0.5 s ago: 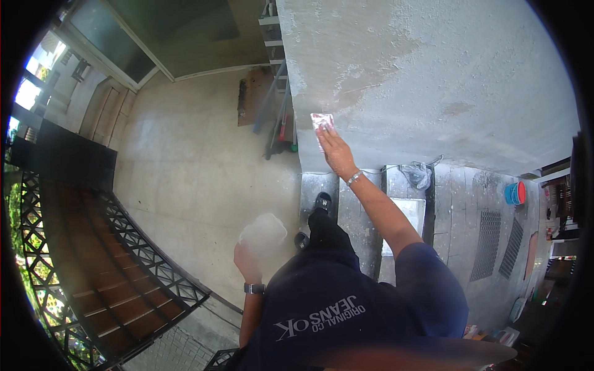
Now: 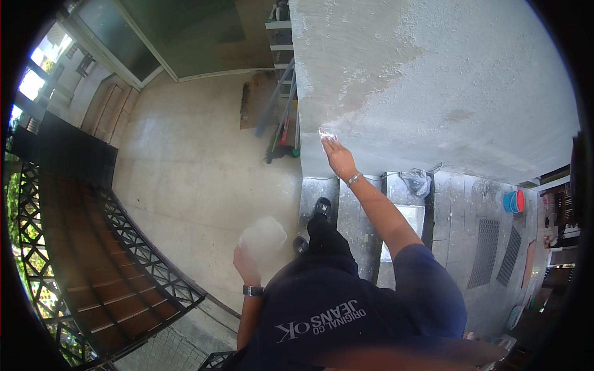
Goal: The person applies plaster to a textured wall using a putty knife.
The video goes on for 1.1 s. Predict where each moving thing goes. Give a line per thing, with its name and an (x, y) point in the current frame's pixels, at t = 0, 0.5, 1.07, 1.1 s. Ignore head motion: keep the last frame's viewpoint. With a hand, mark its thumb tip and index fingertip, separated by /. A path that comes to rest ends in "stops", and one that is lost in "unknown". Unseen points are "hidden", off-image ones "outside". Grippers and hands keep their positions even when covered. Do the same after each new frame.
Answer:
flat metal putty scraper: (328, 138) (339, 127) (320, 126) (317, 144)
right hand: (333, 150)/(326, 134) (339, 145)/(333, 130) (322, 148)/(314, 134) (319, 153)/(312, 139)

